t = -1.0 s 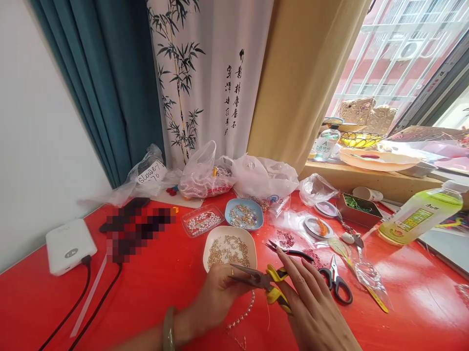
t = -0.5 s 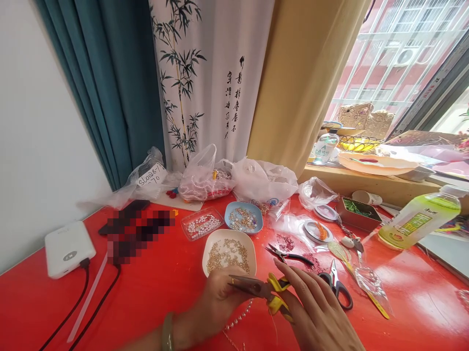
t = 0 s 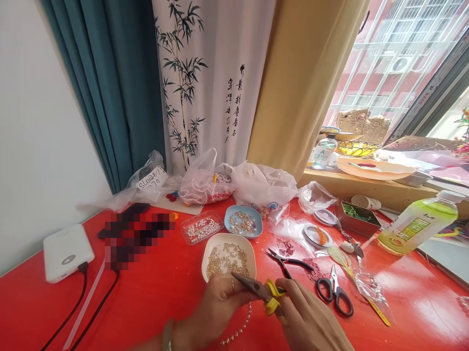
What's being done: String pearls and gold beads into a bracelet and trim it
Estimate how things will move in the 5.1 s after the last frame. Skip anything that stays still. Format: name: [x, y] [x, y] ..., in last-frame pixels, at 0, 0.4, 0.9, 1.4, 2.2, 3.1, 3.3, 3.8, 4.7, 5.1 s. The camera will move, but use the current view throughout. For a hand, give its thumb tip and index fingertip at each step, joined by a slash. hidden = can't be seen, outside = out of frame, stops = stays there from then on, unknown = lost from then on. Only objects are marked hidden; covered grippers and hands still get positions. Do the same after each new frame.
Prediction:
yellow-handled pliers: [270, 294] [271, 300] [312, 264] [317, 270] stops
pearl and gold bead bracelet strand: [242, 329] [233, 340] [240, 336] [248, 296] [254, 290] [210, 328] [236, 280] [256, 246] [248, 285] [254, 285]
left hand: [262, 295]/[273, 292] [255, 293]/[263, 304] [252, 279]/[262, 280] [253, 282]/[260, 296] [252, 287]/[261, 298] [251, 274]/[260, 289] [245, 266]/[253, 273] [226, 243]/[224, 244] [257, 289]/[250, 294] [258, 299]/[256, 306]
right hand: [284, 306]/[273, 309] [280, 323]/[265, 312] [316, 274]/[316, 275] [264, 284]/[249, 273] [262, 289]/[260, 297] [271, 278]/[265, 281] [281, 263]/[278, 270] [302, 248]/[297, 251] [263, 282]/[260, 299] [258, 285]/[254, 300]

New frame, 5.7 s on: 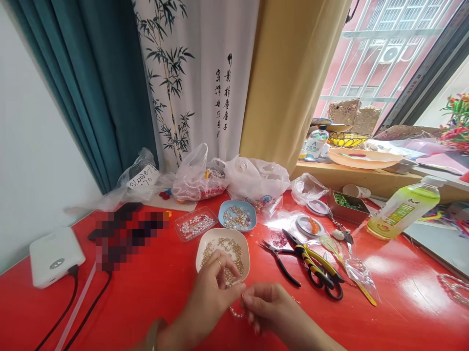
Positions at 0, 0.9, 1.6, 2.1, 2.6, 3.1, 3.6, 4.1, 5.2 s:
pearl and gold bead bracelet strand: [237, 314] [229, 346] [224, 343] [221, 341] [223, 340] [224, 338] [224, 336] [225, 335] [234, 320]
left hand: [242, 282]/[238, 279] [251, 312]/[250, 311] [247, 297]/[246, 300] [249, 292]/[245, 295] [247, 289]/[244, 292] [246, 287]/[244, 289] [247, 287]/[245, 288] [248, 288]/[246, 291] [239, 267]/[241, 273]
right hand: [241, 296]/[244, 314] [249, 296]/[257, 304] [291, 231]/[288, 237] [282, 233]/[281, 238] [283, 235]/[279, 235] [288, 231]/[281, 232] [288, 230]/[281, 232] unknown

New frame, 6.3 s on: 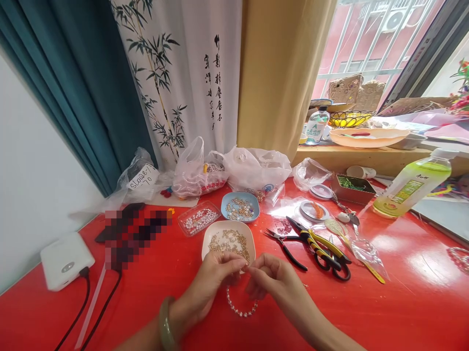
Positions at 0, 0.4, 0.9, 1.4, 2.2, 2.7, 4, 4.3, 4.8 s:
pearl and gold bead bracelet strand: [243, 314] [241, 313] [243, 314] [245, 314] [244, 312] [243, 311] [244, 313] [243, 316] [256, 332]
left hand: [245, 261]/[246, 268] [244, 259]/[247, 267] [245, 257]/[250, 261] [246, 260]/[250, 262] [247, 259]/[252, 262] [245, 261]/[248, 259] [246, 263]/[250, 264] [252, 278]/[255, 276] [264, 276]/[266, 277]
right hand: [245, 263]/[250, 275] [246, 263]/[250, 275] [248, 261]/[250, 274] [247, 262]/[250, 277] [248, 261]/[250, 273] [251, 262]/[252, 269] [247, 264]/[247, 274] [247, 282]/[252, 293] [257, 287]/[251, 278]

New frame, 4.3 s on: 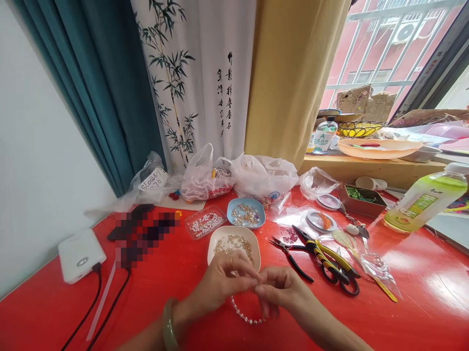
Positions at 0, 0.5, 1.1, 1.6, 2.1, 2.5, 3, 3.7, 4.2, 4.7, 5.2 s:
pearl and gold bead bracelet strand: [249, 321] [262, 336] [261, 288] [258, 287] [260, 279] [268, 277] [268, 271] [270, 272] [270, 273] [270, 274] [265, 272]
left hand: [259, 284]/[262, 282] [271, 282]/[272, 283] [267, 235]/[263, 225] [267, 240]/[264, 238] [261, 238]/[261, 235] [265, 237]/[263, 235] [271, 257]/[263, 242] [263, 248]/[263, 249] [267, 251]/[269, 250] [265, 242]/[269, 246] [268, 242]/[269, 247]
right hand: [254, 287]/[257, 299] [264, 292]/[258, 284] [264, 251]/[260, 240] [261, 257]/[257, 245] [266, 247]/[265, 255] [267, 247]/[265, 254] [268, 246]/[265, 252] [270, 248]/[267, 255] [270, 248]/[267, 256] [271, 247]/[264, 252] [278, 243]/[272, 243]

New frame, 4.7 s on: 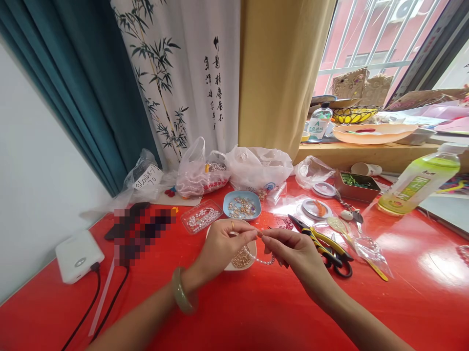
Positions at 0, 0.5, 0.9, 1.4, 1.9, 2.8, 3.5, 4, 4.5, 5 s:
pearl and gold bead bracelet strand: [263, 262] [257, 261] [260, 270] [260, 269] [254, 273] [263, 281] [268, 287] [268, 291] stops
left hand: [257, 232]/[262, 236] [260, 232]/[262, 237] [258, 229]/[264, 231] [262, 234]/[265, 235] [260, 239]/[258, 242] [256, 244]/[256, 246] [252, 255]/[249, 248] [228, 239]/[235, 243] [198, 215]/[204, 214] [200, 215]/[201, 216]
right hand: [264, 236]/[257, 241] [269, 232]/[264, 233] [267, 227]/[265, 235] [262, 228]/[260, 233] [255, 225]/[252, 232] [262, 247]/[258, 254] [257, 257]/[256, 267] [260, 263]/[259, 276] [257, 257]/[256, 269] [259, 254]/[257, 264]

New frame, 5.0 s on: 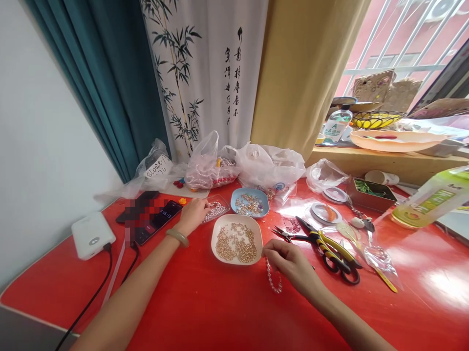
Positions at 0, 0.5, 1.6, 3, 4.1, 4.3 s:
left hand: [208, 208]/[209, 210] [261, 236]/[261, 234] [210, 209]/[211, 209] [244, 199]/[242, 199] [258, 217]/[256, 216] [258, 234]/[258, 234]
right hand: [268, 251]/[265, 261] [273, 247]/[272, 258] [278, 243]/[276, 254] [277, 240]/[274, 248] [275, 241]/[272, 250] [271, 245]/[268, 255]

